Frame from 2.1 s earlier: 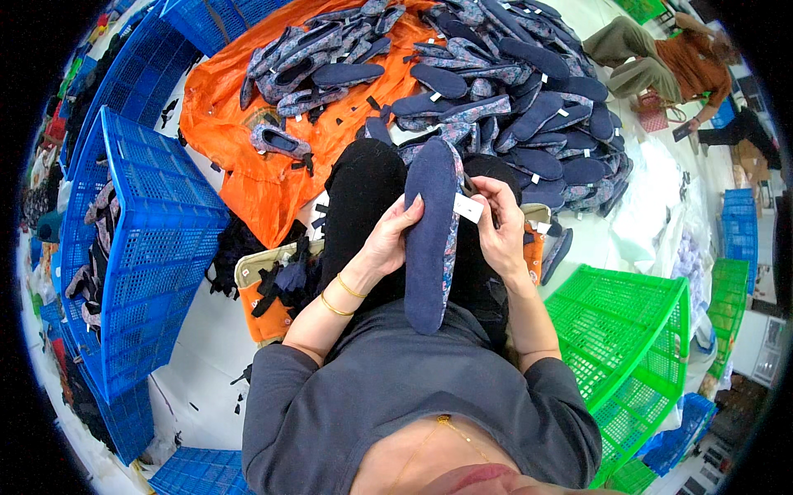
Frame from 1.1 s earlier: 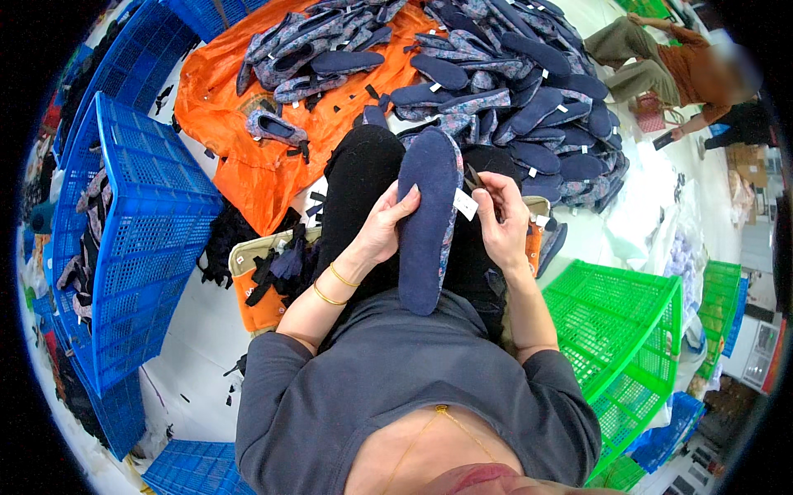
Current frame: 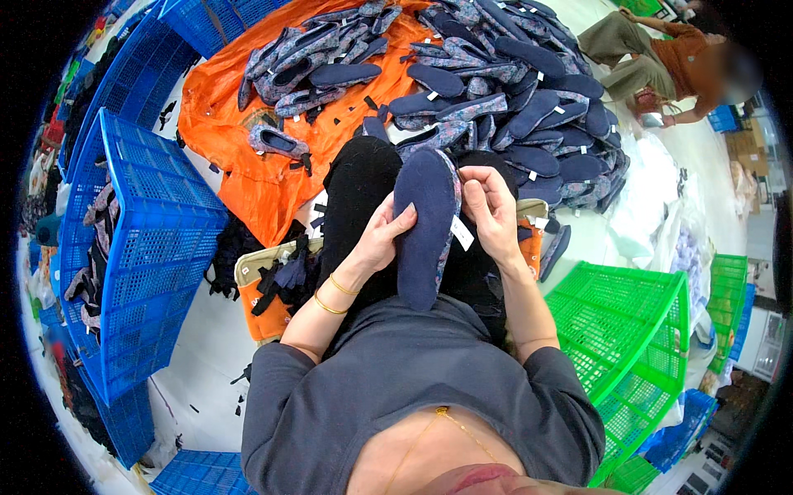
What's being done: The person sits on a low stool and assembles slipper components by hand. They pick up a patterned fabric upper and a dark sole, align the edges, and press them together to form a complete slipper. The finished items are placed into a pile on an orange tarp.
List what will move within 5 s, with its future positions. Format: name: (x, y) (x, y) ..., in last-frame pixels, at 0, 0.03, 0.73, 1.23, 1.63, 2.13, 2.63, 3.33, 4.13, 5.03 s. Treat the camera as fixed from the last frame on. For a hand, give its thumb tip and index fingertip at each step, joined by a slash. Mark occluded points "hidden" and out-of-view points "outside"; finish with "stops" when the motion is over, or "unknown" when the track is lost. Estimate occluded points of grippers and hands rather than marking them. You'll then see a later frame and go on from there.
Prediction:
floral slipper with navy sole: (426, 226) (426, 228) (318, 4) hidden hidden hidden hidden hidden hidden hidden
floral slipper with navy sole: (533, 115) (533, 115) (533, 115) (533, 115) (520, 80) (427, 171) (435, 203) stops
small dark thread snips: (468, 181) (468, 181) (575, 145) hidden hidden hidden (509, 200) (527, 200) (474, 229) (501, 230)
left hand: (412, 209)/(421, 187) (412, 210)/(421, 188) (295, 29)/(299, 22) (387, 110)/(394, 112) (400, 104)/(408, 104) (421, 168)/(452, 175) (419, 218)/(421, 211) (418, 224)/(434, 213) (410, 246)/(423, 235) (427, 218)/(438, 208)
right hand: (466, 186)/(458, 176) (465, 185)/(458, 174) (555, 140)/(555, 137) (517, 133)/(518, 139) (532, 112)/(535, 117) (463, 212)/(469, 194) (472, 198)/(471, 193) (494, 197)/(497, 187) (459, 240)/(468, 213) (474, 219)/(471, 220)

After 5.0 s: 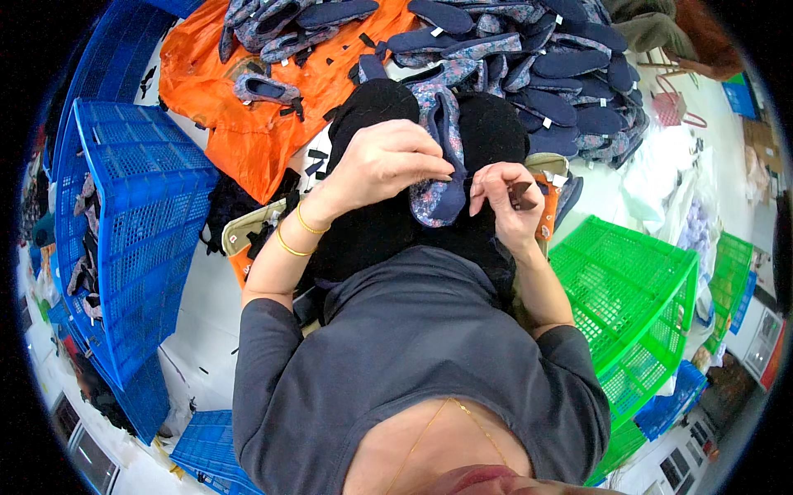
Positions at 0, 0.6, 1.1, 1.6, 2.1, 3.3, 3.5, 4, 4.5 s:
floral slipper with navy sole: (437, 156) (436, 154) (440, 158) (441, 147) (436, 158) (435, 156) (435, 157) (414, 131) (434, 128)
small dark thread snips: (519, 194) (484, 196) (489, 229) (460, 275) (481, 201) (469, 192) (468, 188) (495, 224) (564, 132)
left hand: (433, 176)/(446, 166) (428, 215)/(443, 202) (431, 208)/(444, 147) (440, 196)/(473, 184) (432, 217)/(446, 201) (410, 253)/(419, 242) (415, 261)/(422, 232) (371, 131)/(445, 113) (444, 140)/(449, 117)
right hand: (489, 179)/(484, 179) (458, 198)/(447, 170) (464, 209)/(462, 189) (444, 248)/(439, 226) (475, 215)/(483, 178) (438, 206)/(466, 156) (435, 198)/(456, 172) (465, 221)/(476, 213) (547, 112)/(520, 106)

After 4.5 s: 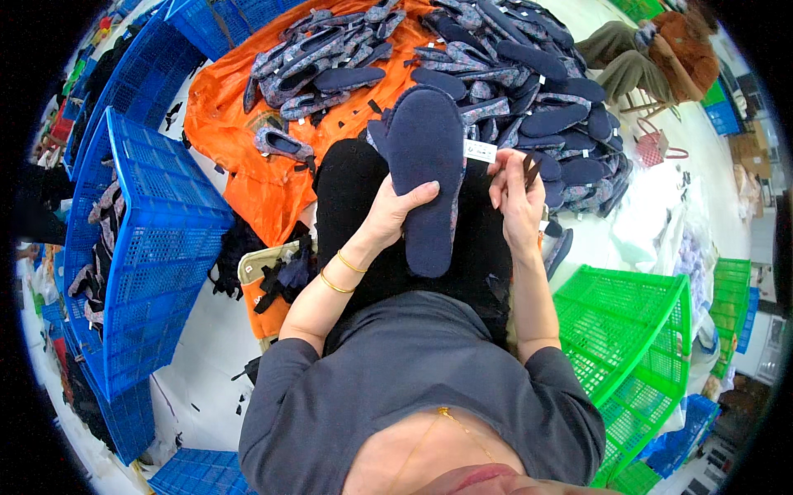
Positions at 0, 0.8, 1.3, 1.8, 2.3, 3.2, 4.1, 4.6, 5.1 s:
floral slipper with navy sole: (484, 109) (484, 109) (484, 109) (484, 109) (475, 114) (440, 137) (431, 195) stops
small dark thread snips: (530, 172) (639, 275) (614, 199) hidden hidden (521, 145) (541, 173) (491, 193) (514, 204)
left hand: (435, 187)/(439, 170) (391, 86)/(392, 77) (413, 138)/(415, 133) (414, 143)/(418, 135) (416, 149)/(421, 139) (427, 163)/(428, 138) (449, 197)/(459, 174) (437, 193)/(447, 178) (431, 184)/(453, 179)
right hand: (515, 158)/(494, 156) (693, 265)/(700, 255) (733, 181)/(744, 167) (526, 61)/(515, 55) (482, 118)/(476, 110) (492, 138)/(486, 126) (504, 154)/(490, 162) (456, 189)/(458, 178) (473, 191)/(480, 182)

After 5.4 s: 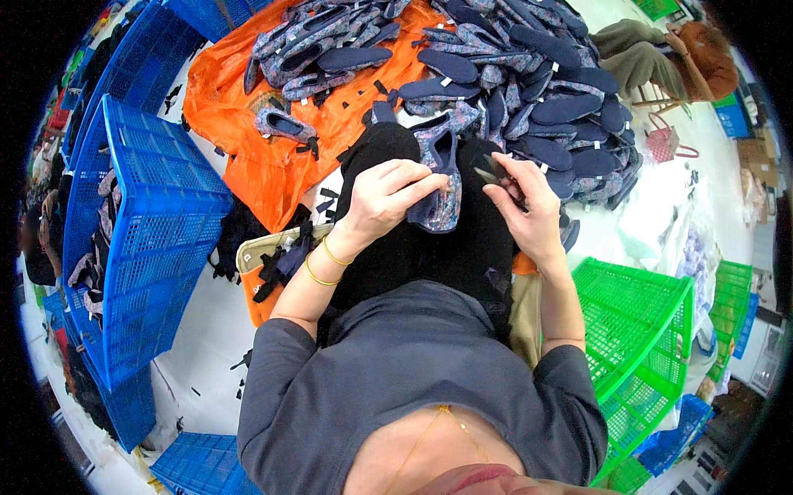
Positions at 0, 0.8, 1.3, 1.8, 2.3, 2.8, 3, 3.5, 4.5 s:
floral slipper with navy sole: (436, 177) (436, 179) (438, 180) (439, 189) (436, 186) (493, 153) (506, 169) (456, 147) (429, 150)
small dark thread snips: (499, 179) (457, 183) (527, 174) (492, 197) (475, 189) (500, 190) (510, 191) (535, 193) (513, 166)
left hand: (425, 190)/(443, 178) (433, 210)/(445, 197) (435, 272)/(453, 255) (453, 197)/(451, 174) (440, 194)/(443, 182) (440, 203)/(463, 176) (427, 210)/(432, 164) (454, 156)/(452, 120) (420, 156)/(401, 123)
right hand: (489, 190)/(500, 158) (458, 196)/(458, 176) (498, 189)/(514, 155) (479, 203)/(483, 181) (457, 187)/(462, 176) (516, 174)/(494, 169) (502, 189)/(509, 163) (490, 182)/(507, 150) (474, 163)/(475, 149)

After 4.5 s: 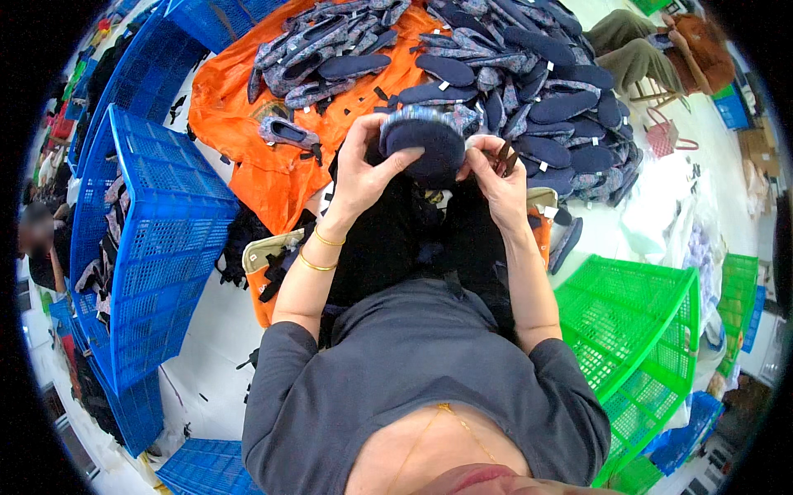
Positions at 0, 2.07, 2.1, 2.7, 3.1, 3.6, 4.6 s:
floral slipper with navy sole: hidden (544, 90) (528, 91) (465, 175) (458, 180) (457, 176) (455, 171)
small dark thread snips: (506, 158) (570, 182) (562, 187) (506, 163) (513, 154) (531, 136) (479, 148)
left hand: (415, 152)/(396, 122) (464, 84)/(471, 83) (468, 80)/(474, 79) (431, 181)/(449, 163) (423, 181)/(445, 159) (462, 156)/(477, 151) (465, 127)/(472, 116)
right hand: (468, 157)/(468, 144) (581, 153)/(566, 161) (570, 157)/(554, 165) (474, 174)/(473, 144) (477, 157)/(478, 154) (511, 136)/(515, 126) (482, 160)/(488, 144)

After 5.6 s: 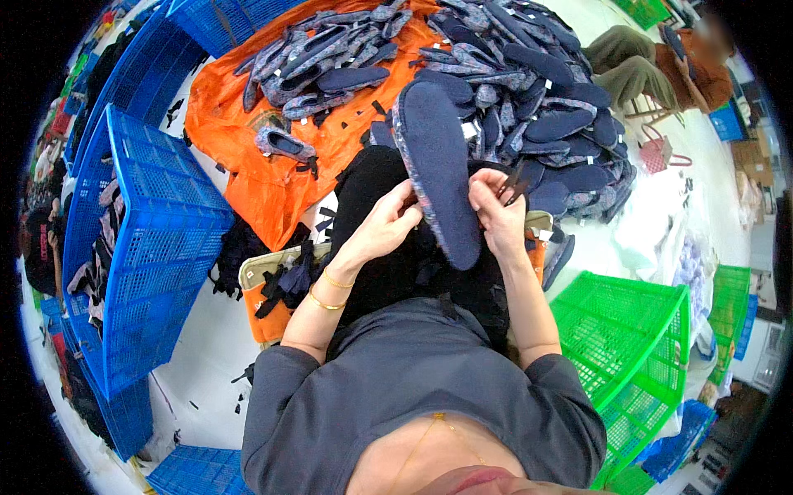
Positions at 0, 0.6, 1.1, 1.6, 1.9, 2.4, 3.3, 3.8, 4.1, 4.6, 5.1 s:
floral slipper with navy sole: (436, 173) (434, 179) (439, 189) (432, 186) (432, 190) (326, 24) hidden hidden hidden hidden hidden
floral slipper with navy sole: (440, 143) (440, 143) (440, 143) (440, 143) (440, 143) (440, 143) (430, 100) (433, 67) (418, 128) (440, 167) (440, 167)
small dark thread snips: (511, 186) (528, 178) (498, 134) (489, 149) (486, 136) (566, 148) (521, 164) (479, 181) (448, 241) hidden hidden
left hand: (427, 211)/(438, 188) (411, 177)/(429, 167) (420, 191)/(432, 180) (412, 190)/(428, 177) (414, 191)/(430, 180) (314, 56)/(322, 45) (409, 115)/(414, 111) (428, 146)/(433, 147) (406, 182)/(407, 173) (421, 189)/(426, 179) (402, 173)/(407, 165)
right hand: (472, 186)/(472, 175) (508, 173)/(519, 151) (492, 143)/(496, 130) (483, 157)/(483, 141) (480, 150)/(486, 136) (552, 143)/(549, 150) (474, 108)/(483, 114) (482, 135)/(481, 149) (452, 195)/(433, 202) (465, 231)/(469, 205) (460, 176)/(471, 161)

